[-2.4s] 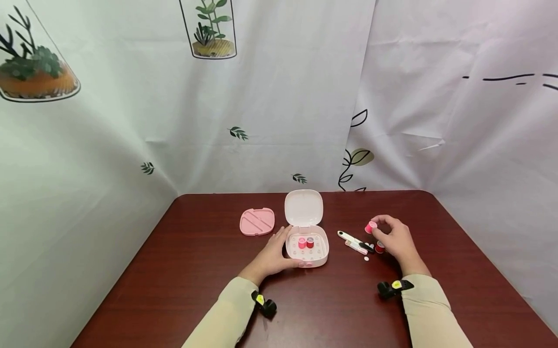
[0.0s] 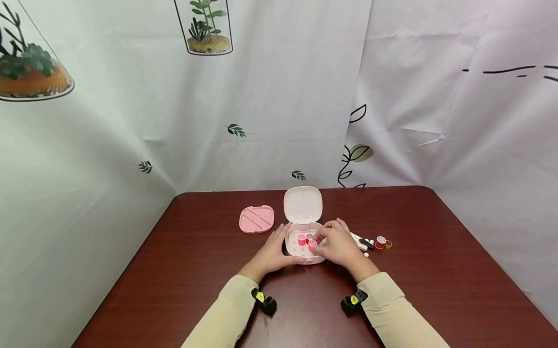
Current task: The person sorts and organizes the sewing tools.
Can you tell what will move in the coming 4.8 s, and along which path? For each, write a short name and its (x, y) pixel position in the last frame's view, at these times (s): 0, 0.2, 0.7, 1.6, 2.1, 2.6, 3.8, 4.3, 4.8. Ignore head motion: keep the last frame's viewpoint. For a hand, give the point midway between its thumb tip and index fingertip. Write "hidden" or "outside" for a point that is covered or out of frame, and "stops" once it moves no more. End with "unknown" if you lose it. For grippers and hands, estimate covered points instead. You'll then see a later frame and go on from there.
dark red thread spool: (380, 243) (380, 243) (380, 243) (380, 243) (380, 243) (380, 243) (380, 241) (369, 231) (345, 228)
right hand: (312, 249) (311, 250) (310, 250) (321, 236) (365, 223) (377, 231) (377, 241) (366, 232) (342, 229)

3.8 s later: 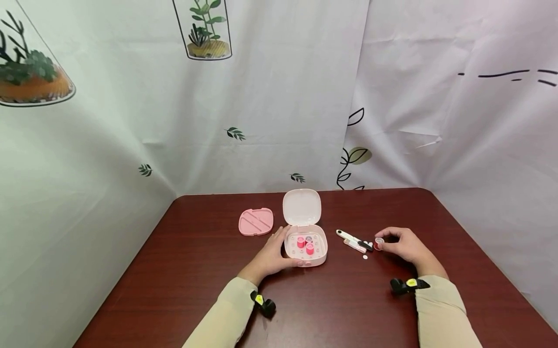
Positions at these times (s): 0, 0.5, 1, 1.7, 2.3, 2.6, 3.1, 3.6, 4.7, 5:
dark red thread spool: (378, 244) (367, 233) (344, 230) (313, 236) (303, 247) stops
right hand: (375, 243) (364, 234) (341, 231) (309, 236) (298, 248) stops

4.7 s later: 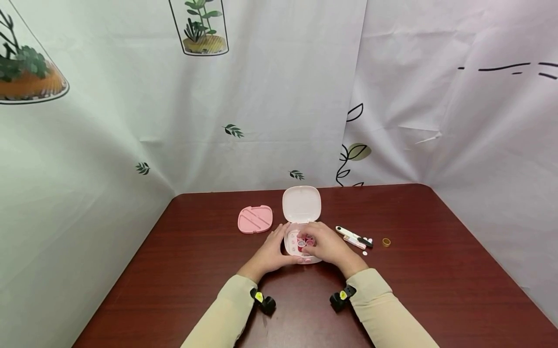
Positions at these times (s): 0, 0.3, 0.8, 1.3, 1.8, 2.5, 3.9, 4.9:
pink divider tray: (255, 218) (255, 218) (255, 218) (255, 218) (255, 218) (259, 219) (259, 223) (280, 233)
right hand: (298, 247) (298, 248) (302, 234) (310, 235) (305, 241) stops

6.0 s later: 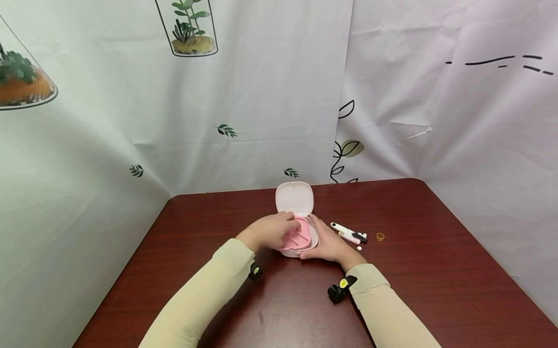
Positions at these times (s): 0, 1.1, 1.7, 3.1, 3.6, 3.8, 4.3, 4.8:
white and black thread snips: (349, 232) (349, 232) (349, 232) (349, 232) (349, 232) (338, 228) (336, 227) (327, 217)
right hand: (300, 236) (300, 235) (300, 236) (311, 224) (337, 224) (337, 228) (334, 229) (323, 216)

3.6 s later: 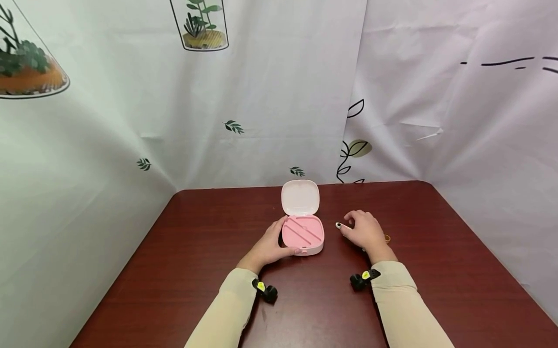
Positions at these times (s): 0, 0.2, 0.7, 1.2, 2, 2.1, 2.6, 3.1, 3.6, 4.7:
white and black thread snips: (344, 227) (345, 228) (343, 227) (334, 217) (305, 221) (302, 222) (296, 225) (296, 224) (295, 226) (302, 230)
right hand: (342, 225) (342, 228) (339, 229) (328, 216) (298, 222) (295, 223) (287, 224) (287, 223) (286, 225) (334, 214)

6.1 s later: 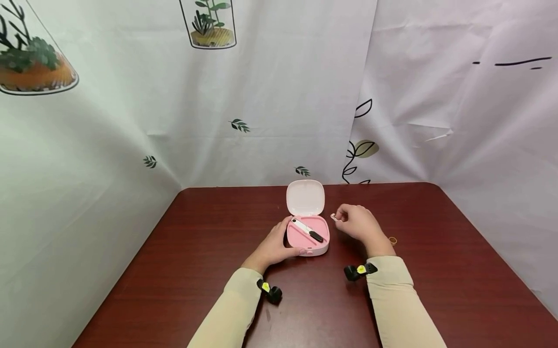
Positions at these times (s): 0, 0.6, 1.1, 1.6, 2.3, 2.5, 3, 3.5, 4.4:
pale pink needle tube: (337, 218) (311, 222) stops
right hand: (336, 222) (312, 224) (310, 225) (308, 225) (308, 224) (308, 223) (325, 213) (376, 220) (391, 242)

